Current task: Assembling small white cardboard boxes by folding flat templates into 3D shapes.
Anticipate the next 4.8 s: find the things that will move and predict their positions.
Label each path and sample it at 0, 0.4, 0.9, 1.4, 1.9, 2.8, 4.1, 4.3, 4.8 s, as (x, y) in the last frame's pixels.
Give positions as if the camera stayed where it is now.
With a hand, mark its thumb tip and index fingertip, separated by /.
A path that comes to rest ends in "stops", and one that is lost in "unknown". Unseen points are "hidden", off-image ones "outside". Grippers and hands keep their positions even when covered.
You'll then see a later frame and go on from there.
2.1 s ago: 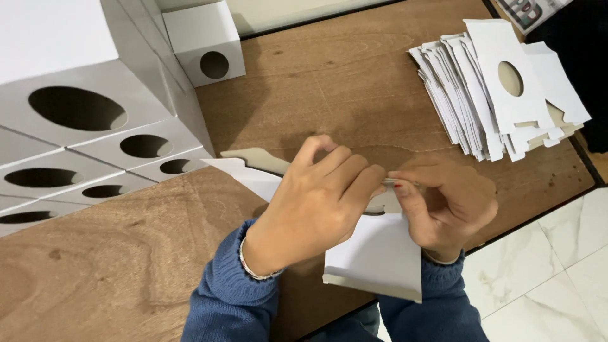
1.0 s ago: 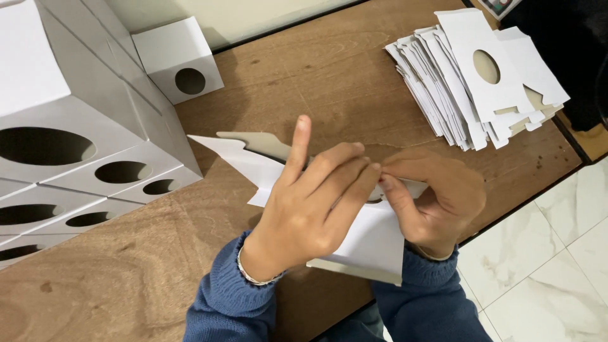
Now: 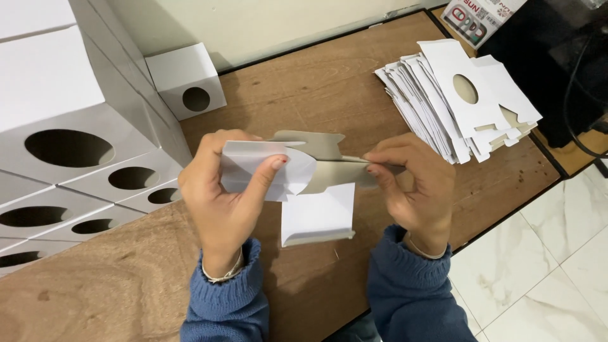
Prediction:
white cardboard box with round hole: (313, 176) (317, 178) (315, 181) (313, 184) (314, 187) (318, 189) (327, 193) (326, 192) (330, 208)
left hand: (280, 152)/(255, 148) (287, 151)/(261, 147) (293, 158)/(268, 153) (304, 165)/(277, 155) (303, 165)/(278, 156) (312, 172)/(292, 163) (306, 169)/(318, 154) (283, 161)/(295, 158) (317, 206)/(287, 218)
right hand: (369, 163)/(369, 159) (375, 171)/(377, 172) (366, 172)/(368, 177) (360, 180)/(361, 179) (356, 178)/(360, 180) (354, 180)/(357, 181) (349, 185)/(394, 202) (358, 192)/(392, 169) (366, 189)/(368, 190)

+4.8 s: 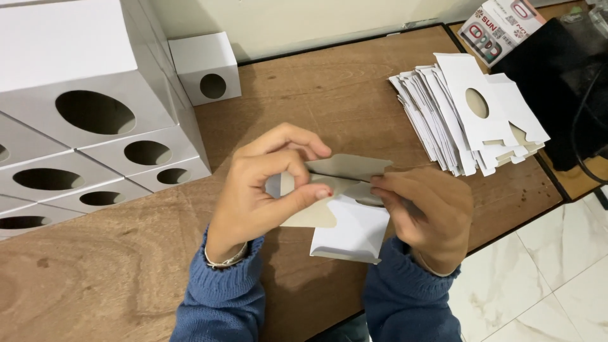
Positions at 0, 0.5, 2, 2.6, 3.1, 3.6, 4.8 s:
white cardboard box with round hole: (342, 195) (349, 200) (347, 212) (343, 204) (330, 191) (331, 188) (328, 196)
left hand: (331, 188)/(301, 197) (342, 191)/(338, 169) (331, 204)/(344, 182) (333, 183)/(336, 172) (323, 184)/(314, 145) (326, 176)/(320, 142) (329, 183)/(324, 171)
right hand: (377, 181)/(379, 182) (391, 185)/(389, 176) (372, 196)/(376, 197) (381, 178)/(379, 180) (365, 186)/(366, 178) (364, 177)/(360, 175) (358, 181)/(360, 182)

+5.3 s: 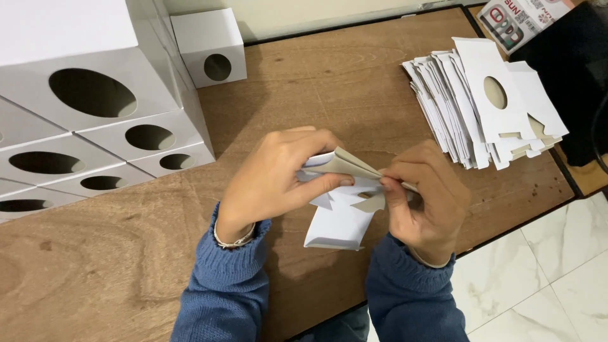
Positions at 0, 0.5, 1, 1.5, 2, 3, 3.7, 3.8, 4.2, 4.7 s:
white cardboard box with round hole: (347, 193) (348, 193) (352, 189) (346, 194) (345, 194) (343, 200) (341, 207) (338, 207) (347, 209) (349, 186)
left hand: (350, 176)/(337, 161) (358, 177)/(334, 169) (360, 173)/(334, 169) (357, 176)/(334, 169) (357, 176)/(341, 165) (357, 182)/(339, 176) (357, 186)/(341, 183) (358, 184)/(345, 180) (363, 188)/(359, 174) (361, 153)/(358, 152)
right hand: (386, 173)/(385, 174) (381, 174)/(378, 167) (383, 163)/(378, 169) (372, 172)/(370, 170) (368, 169)/(367, 162) (367, 162)/(366, 175) (368, 171)/(366, 178) (366, 171)/(363, 170) (367, 165)/(368, 171) (371, 161)/(372, 160)

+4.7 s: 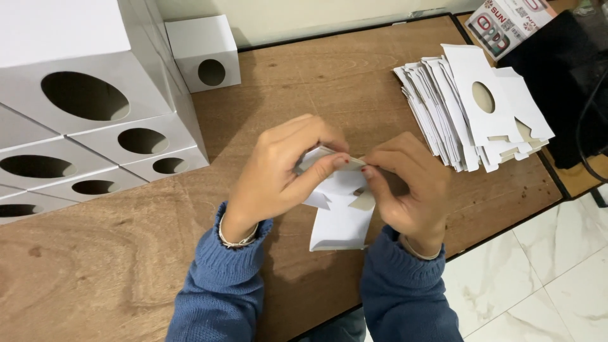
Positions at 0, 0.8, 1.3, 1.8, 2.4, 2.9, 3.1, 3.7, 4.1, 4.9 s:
white cardboard box with round hole: (340, 187) (347, 188) (348, 189) (335, 201) (340, 186) (336, 192) (331, 188) (335, 182) (338, 214) (349, 164)
left hand: (350, 154)/(348, 154) (343, 162)/(336, 167) (358, 168)/(346, 176) (355, 178)/(344, 182) (302, 153)/(323, 165) (288, 153)/(309, 168) (265, 149)/(295, 163) (240, 137)/(277, 149) (335, 179)/(321, 184) (320, 153)/(320, 81)
right hand: (362, 162)/(362, 162) (387, 167)/(390, 171) (364, 168)/(365, 163) (354, 175)/(358, 179) (381, 171)/(384, 152) (380, 180)/(385, 179) (400, 173)/(403, 173) (443, 163)/(441, 176) (367, 191)/(345, 172) (389, 131)/(384, 125)

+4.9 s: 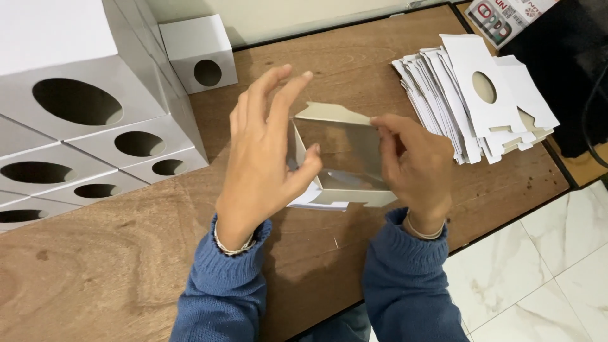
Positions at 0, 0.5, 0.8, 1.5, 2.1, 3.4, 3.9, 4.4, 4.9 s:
white cardboard box with round hole: (342, 160) (361, 129) (383, 114) (399, 95) (352, 101) (323, 119) (311, 121) (313, 117) (321, 107)
left hand: (312, 150)/(307, 77) (331, 159)/(325, 105) (298, 118)/(285, 86) (357, 153)/(351, 121) (298, 113)/(269, 99) (325, 130)/(308, 108) (311, 129)/(311, 90) (336, 147)/(355, 122) (306, 126)/(291, 93)
right hand: (382, 125)/(377, 120) (433, 107)/(436, 101) (473, 111)/(488, 111) (449, 138)/(508, 136) (405, 155)/(365, 174) (387, 139)/(412, 90) (384, 133)/(357, 141) (352, 127)/(353, 133) (351, 171)/(359, 169)

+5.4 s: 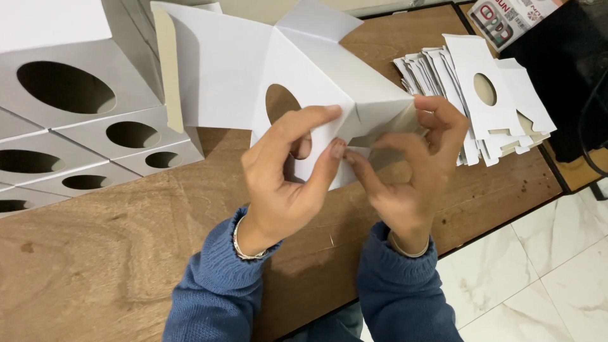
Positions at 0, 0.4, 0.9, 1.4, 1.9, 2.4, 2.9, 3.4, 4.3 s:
white cardboard box with round hole: (328, 105) (321, 108) (324, 108) (313, 103) (315, 103) (333, 107) (322, 102) (402, 103) (361, 158)
left hand: (336, 139)/(333, 113) (294, 114)/(278, 85) (316, 134)/(305, 105) (311, 137)/(300, 112) (321, 137)/(308, 112) (320, 150)/(308, 122) (347, 179)/(351, 161) (315, 175)/(298, 203) (339, 155)/(330, 143)
right hand: (347, 147)/(371, 152) (461, 191)/(455, 149) (332, 190)/(348, 161) (338, 180)/(348, 146) (335, 163)/(358, 142) (381, 165)/(399, 87) (400, 157)/(410, 86) (431, 109)/(495, 85) (382, 158)/(410, 153)

